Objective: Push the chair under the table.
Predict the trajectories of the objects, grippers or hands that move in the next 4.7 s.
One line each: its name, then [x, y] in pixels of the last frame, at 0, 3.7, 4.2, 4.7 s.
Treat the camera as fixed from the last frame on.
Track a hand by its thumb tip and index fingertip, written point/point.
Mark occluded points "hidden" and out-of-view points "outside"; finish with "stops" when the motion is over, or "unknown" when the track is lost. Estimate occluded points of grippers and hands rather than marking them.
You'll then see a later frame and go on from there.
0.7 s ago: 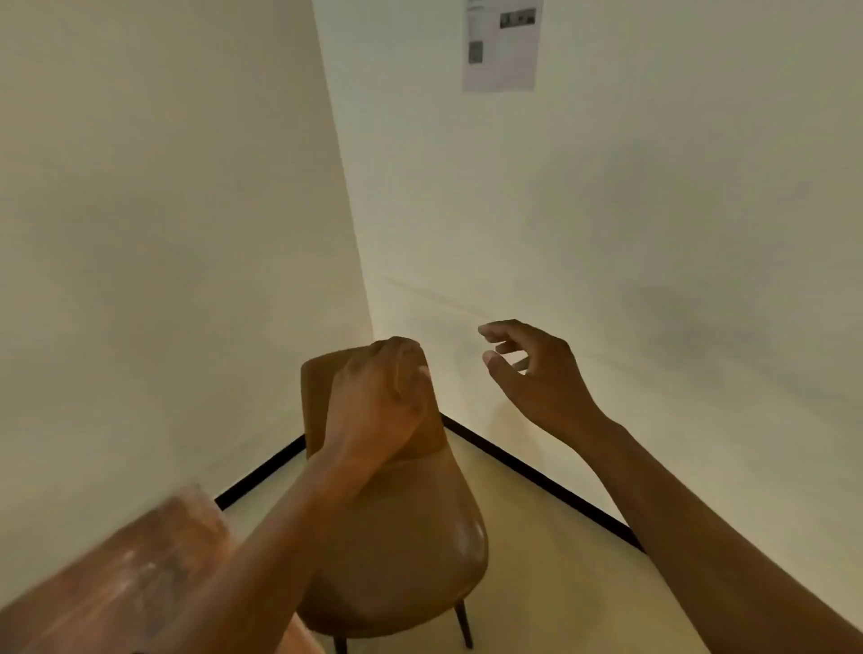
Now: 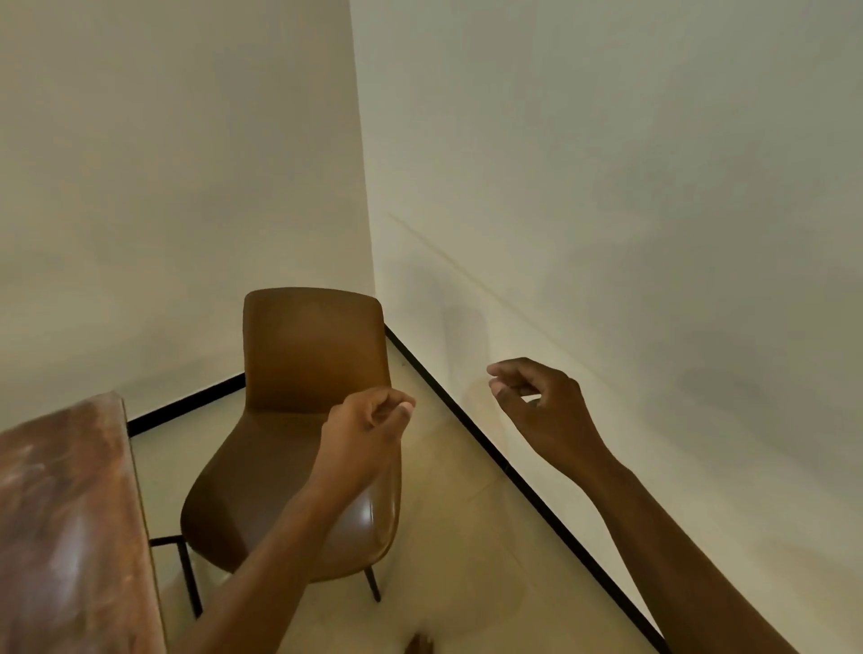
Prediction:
brown chair with black legs: [294, 432] [298, 484] [294, 490] [298, 505]
left hand: [404, 406]/[415, 403] [350, 494]/[353, 504] unknown
right hand: [497, 384]/[486, 373] [271, 371]/[279, 360] [266, 382]/[276, 371] [281, 385]/[287, 377]

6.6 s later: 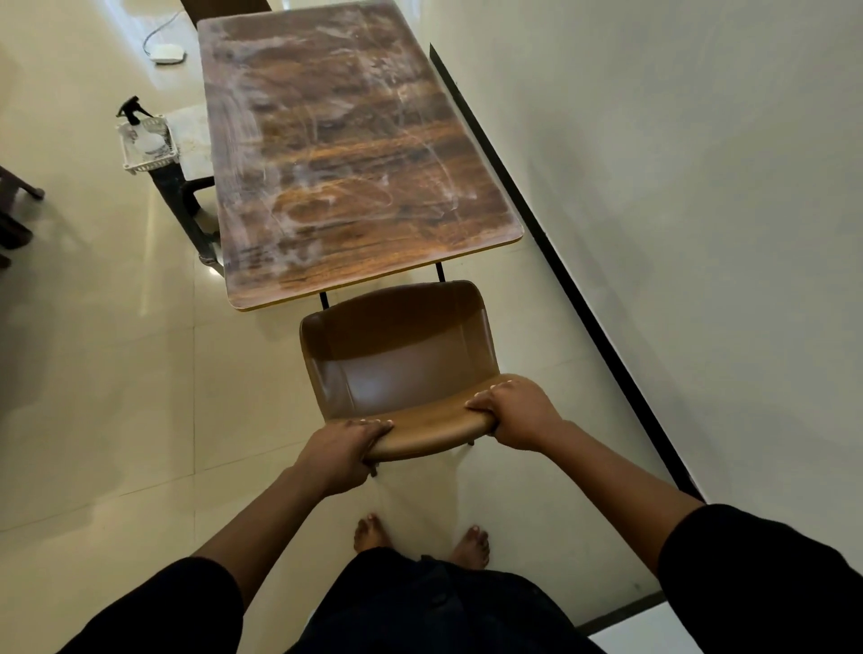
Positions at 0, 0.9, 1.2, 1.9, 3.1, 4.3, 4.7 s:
brown chair with black legs: [405, 378] [363, 383] [363, 383] [363, 383] hidden hidden hidden
left hand: [377, 455]/[396, 411] [518, 368]/[529, 359] [625, 333]/[631, 326] [664, 227]/[670, 223] [564, 31]/[567, 27] outside outside
right hand: [491, 427]/[465, 401] [613, 349]/[602, 344] [714, 323]/[701, 324] [750, 217]/[738, 219] [609, 3]/[603, 13] outside outside

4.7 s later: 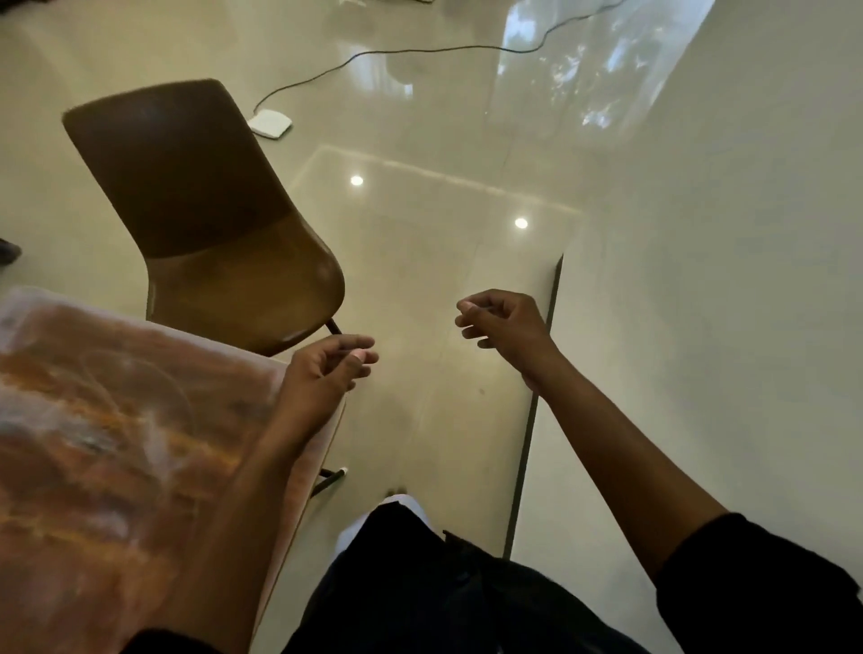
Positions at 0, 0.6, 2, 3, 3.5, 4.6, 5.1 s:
brown chair with black legs: [209, 229] [209, 229] [209, 229] [216, 214] [217, 218] [239, 243] [262, 272]
left hand: [355, 353]/[368, 342] [350, 178]/[360, 173] [213, 87]/[214, 86] [215, 140]/[235, 159] [239, 152]/[234, 142] [284, 200]/[280, 182] [314, 235]/[315, 226]
right hand: [466, 305]/[462, 311] [414, 138]/[413, 146] [192, 44]/[196, 53] [125, 154]/[113, 166] [119, 169]/[104, 176] [135, 168]/[126, 171] [178, 192]/[171, 188]

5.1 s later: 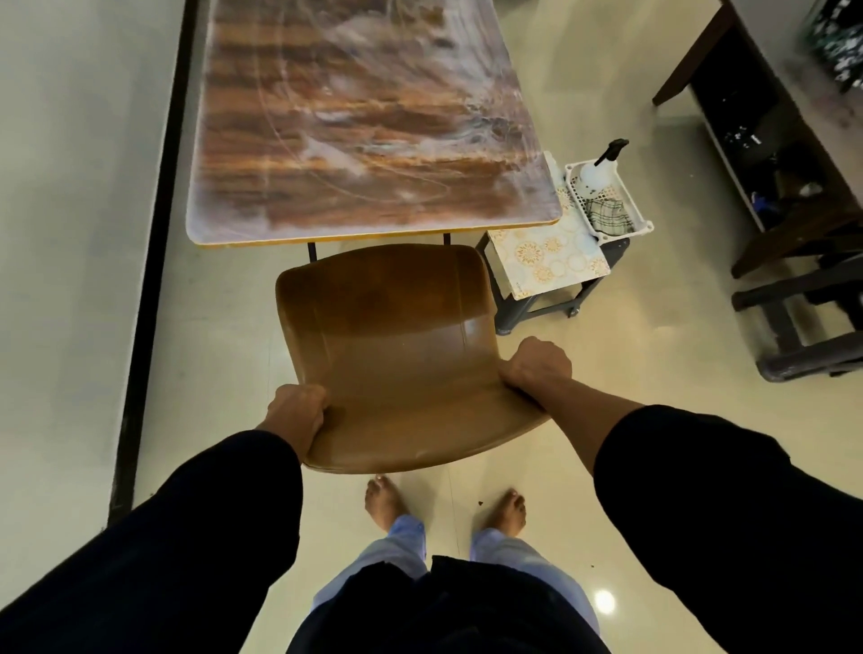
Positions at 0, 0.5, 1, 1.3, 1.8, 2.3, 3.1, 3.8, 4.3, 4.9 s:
brown chair with black legs: [401, 364] [396, 376] [389, 375] [390, 368] [388, 374] [391, 368] [392, 371] [389, 372] [401, 319] [401, 319]
left hand: [318, 398]/[314, 402] [305, 401]/[305, 407] [299, 406]/[290, 412] [356, 425]/[333, 422] [296, 520]/[335, 462] [302, 496]/[348, 450] [303, 505]/[350, 458] [319, 513]/[353, 454] [466, 442]/[470, 419] [713, 408]/[703, 394]
right hand: [507, 365]/[521, 368] [497, 376]/[504, 381] [485, 386]/[487, 392] [453, 402]/[471, 404] [478, 460]/[455, 417] [483, 447]/[457, 415] [484, 449]/[457, 423] [483, 458]/[455, 435] [514, 432]/[501, 416] [736, 388]/[720, 385]

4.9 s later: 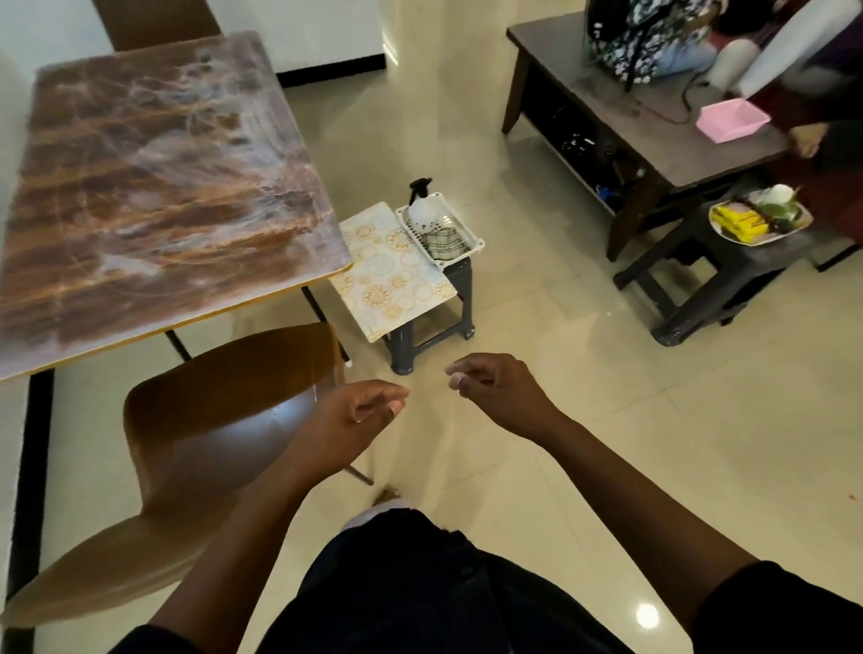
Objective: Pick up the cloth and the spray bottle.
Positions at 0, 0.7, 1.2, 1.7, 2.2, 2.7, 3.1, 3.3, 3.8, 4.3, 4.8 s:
left hand: [406, 402]/[411, 390] [520, 253]/[530, 247] [535, 173]/[546, 170] [558, 105]/[564, 100] [523, 63]/[529, 53] [454, 33]/[458, 22] [410, 18]/[411, 8] [394, 9]/outside [369, 22]/[364, 17] [339, 49]/[333, 42] [349, 67]/[341, 64]
right hand: [455, 376]/[449, 376] [571, 243]/[564, 247] [572, 164]/[566, 167] [586, 89]/[581, 93] [545, 37]/[542, 42] [466, 6]/[465, 11] outside outside outside [311, 26]/[314, 32] [321, 64]/[326, 67]

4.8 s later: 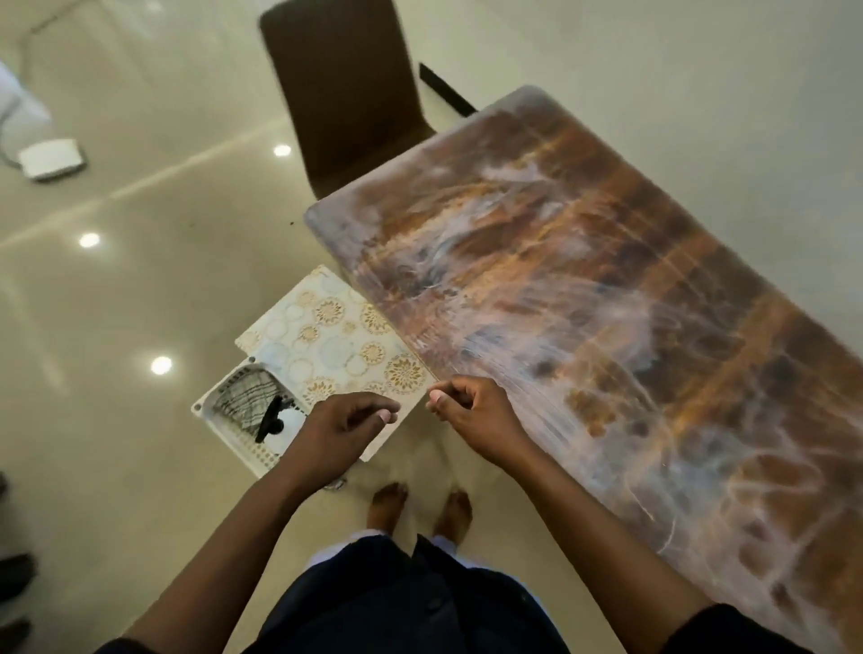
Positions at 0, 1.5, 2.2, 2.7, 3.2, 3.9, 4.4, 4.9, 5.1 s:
folded checkered cloth: [248, 398] [239, 413] [236, 413] [210, 399] [201, 376] [274, 359] [298, 371] [299, 352] [320, 349]
white spray bottle with black trigger: [279, 425] [279, 425] [279, 425] [279, 425] [279, 425] [279, 425] [273, 433] [251, 406] [256, 384]
left hand: [385, 410]/[399, 406] [231, 430]/[230, 429] [226, 439]/[221, 439] [188, 405]/[187, 397] [178, 378]/[179, 374] [267, 469]/[252, 421] [283, 418]/[279, 400] [262, 388]/[265, 375] [271, 363]/[279, 364]
right hand: [434, 391]/[428, 396] [279, 415]/[263, 406] [260, 406]/[256, 406] [190, 387]/[200, 385] [210, 395]/[192, 346] [279, 358]/[263, 355] [291, 365]/[292, 365] [298, 344]/[300, 341] [304, 352]/[315, 336]

